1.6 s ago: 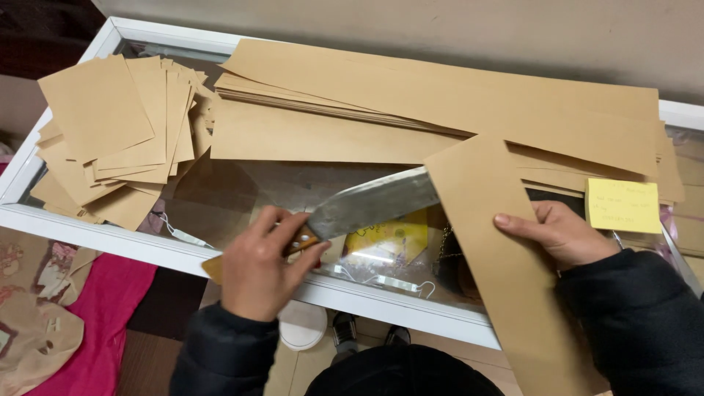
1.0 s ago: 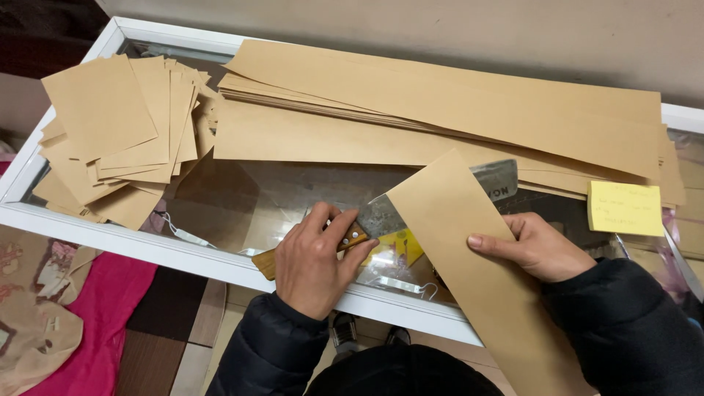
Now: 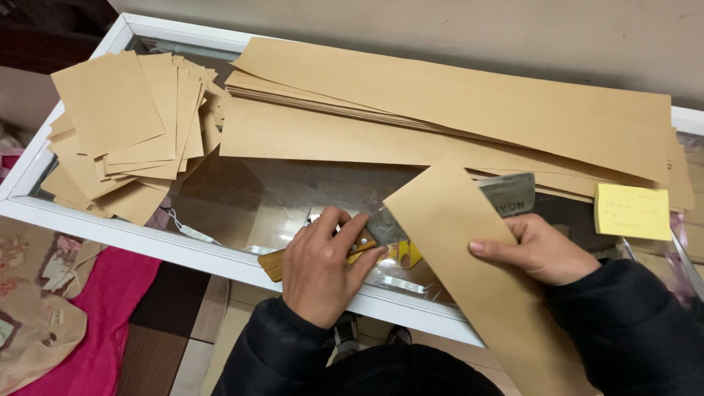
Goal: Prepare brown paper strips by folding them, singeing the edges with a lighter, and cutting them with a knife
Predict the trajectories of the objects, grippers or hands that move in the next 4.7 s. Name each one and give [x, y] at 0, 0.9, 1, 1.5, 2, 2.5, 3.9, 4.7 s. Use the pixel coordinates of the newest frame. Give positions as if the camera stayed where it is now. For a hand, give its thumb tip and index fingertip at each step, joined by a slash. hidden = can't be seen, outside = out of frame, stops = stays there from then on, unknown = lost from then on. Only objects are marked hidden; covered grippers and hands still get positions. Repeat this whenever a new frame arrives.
knife with wooden handle: [387, 224] [381, 230] [386, 229] [358, 225] [385, 223] [353, 218] [235, 189] [235, 189]
folded brown paper strip: [484, 270] [491, 276] [485, 276] [499, 273] [478, 275] [497, 284] [443, 225] [429, 234]
left hand: [381, 251]/[365, 218] [366, 260]/[348, 226] [381, 254]/[363, 221] [344, 258]/[327, 222] [380, 253]/[365, 222] [332, 255]/[315, 221] [382, 212]/[391, 214] [400, 257]/[415, 213]
right hand: [474, 247]/[466, 256] [486, 252]/[478, 261] [476, 255]/[468, 261] [495, 259]/[485, 264] [473, 268]/[463, 273] [486, 273]/[478, 280] [451, 215]/[436, 210] [480, 243]/[484, 253]

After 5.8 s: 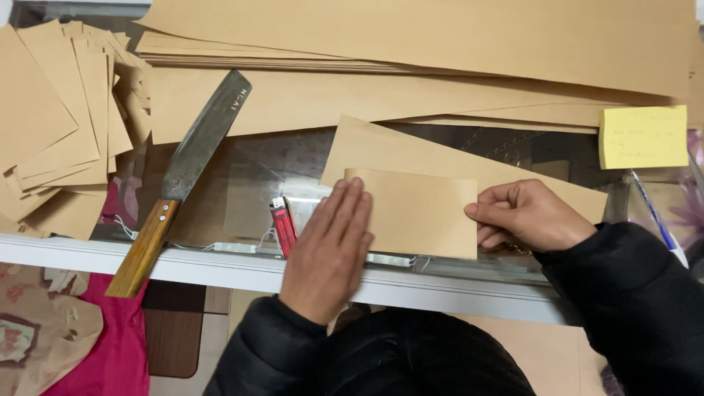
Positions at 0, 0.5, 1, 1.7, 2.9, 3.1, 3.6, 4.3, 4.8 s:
red lighter: [283, 225] [283, 225] [283, 225] [283, 225] [273, 211] [282, 210] [325, 196] [326, 165] [322, 239]
left hand: [373, 235]/[370, 194] [360, 234]/[355, 189] [360, 233]/[358, 190] [361, 232]/[358, 190] [292, 226]/[258, 190] [294, 220]/[280, 206] [330, 204]/[334, 190] [335, 179]/[330, 166] [323, 249]/[327, 232]
right hand: [465, 208]/[481, 223] [468, 210]/[483, 226] [468, 210]/[480, 226] [467, 209]/[483, 224] [349, 254]/[348, 211] [348, 256]/[347, 211] [343, 262]/[345, 208] [341, 251]/[346, 206] [344, 250]/[346, 206]

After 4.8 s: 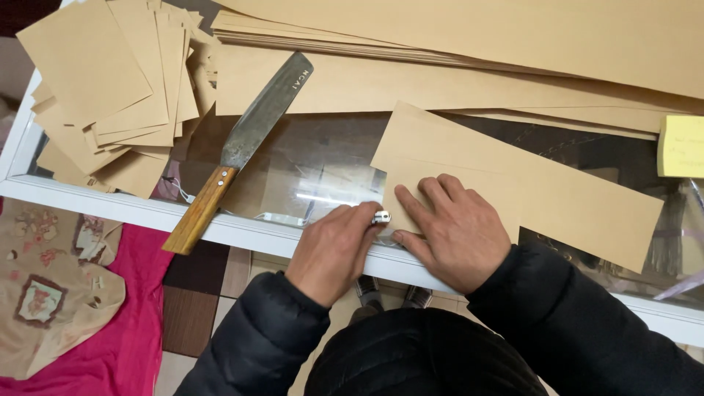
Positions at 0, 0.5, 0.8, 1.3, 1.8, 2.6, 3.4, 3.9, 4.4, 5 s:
knife with wooden handle: [239, 151] [239, 151] [239, 151] [239, 151] [239, 151] [239, 151] [239, 151] [238, 158] [333, 191] [339, 192]
red lighter: [380, 218] [390, 167] [393, 132] [383, 228] [335, 199] [335, 207] stops
folded brown paper strip: [453, 204] [451, 200] [452, 199] [454, 200] [453, 195] [467, 177] [489, 180] [504, 192] [531, 179] [528, 178]
left hand: [376, 229]/[381, 214] [392, 182]/[386, 172] [397, 151]/[390, 139] [382, 237]/[382, 220] [337, 202]/[317, 166] [419, 159]/[416, 162] [289, 158]/[269, 140] [242, 188]/[211, 155] [319, 225]/[294, 192] [323, 223]/[301, 192]
right hand: [395, 233]/[398, 193] [394, 236]/[398, 192] [396, 233]/[398, 191] [400, 230]/[401, 191] [434, 219]/[458, 156] [479, 169]/[479, 157] [496, 191]/[492, 199] [514, 193]/[505, 209] [541, 185]/[529, 196] [534, 184]/[527, 195]

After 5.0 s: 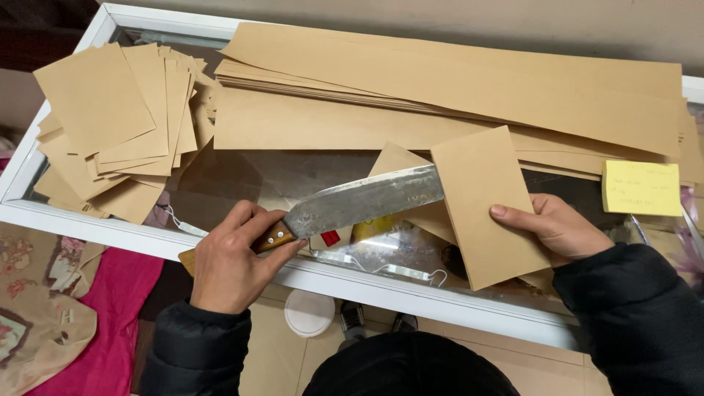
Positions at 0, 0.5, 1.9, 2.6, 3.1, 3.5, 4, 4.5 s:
knife with wooden handle: [319, 215] [370, 201] [349, 207] [370, 208] [341, 213] [376, 209] [339, 215] [378, 209]
folded brown paper strip: [489, 207] [446, 207] [466, 217] [449, 226] [478, 227] [449, 233] [477, 237] [451, 246]
left hand: [303, 244]/[284, 215] [356, 232]/[340, 204] [334, 238]/[317, 207] [364, 232]/[347, 202] [327, 247]/[308, 208] [374, 235]/[357, 205] [329, 246]/[310, 207] [372, 238]/[358, 205]
right hand: [495, 212]/[490, 222] [440, 217]/[453, 226] [473, 224]/[470, 236] [455, 233]/[450, 239] [482, 233]/[480, 245] [456, 241]/[448, 246] [484, 242]/[478, 248] [460, 254]/[447, 252]

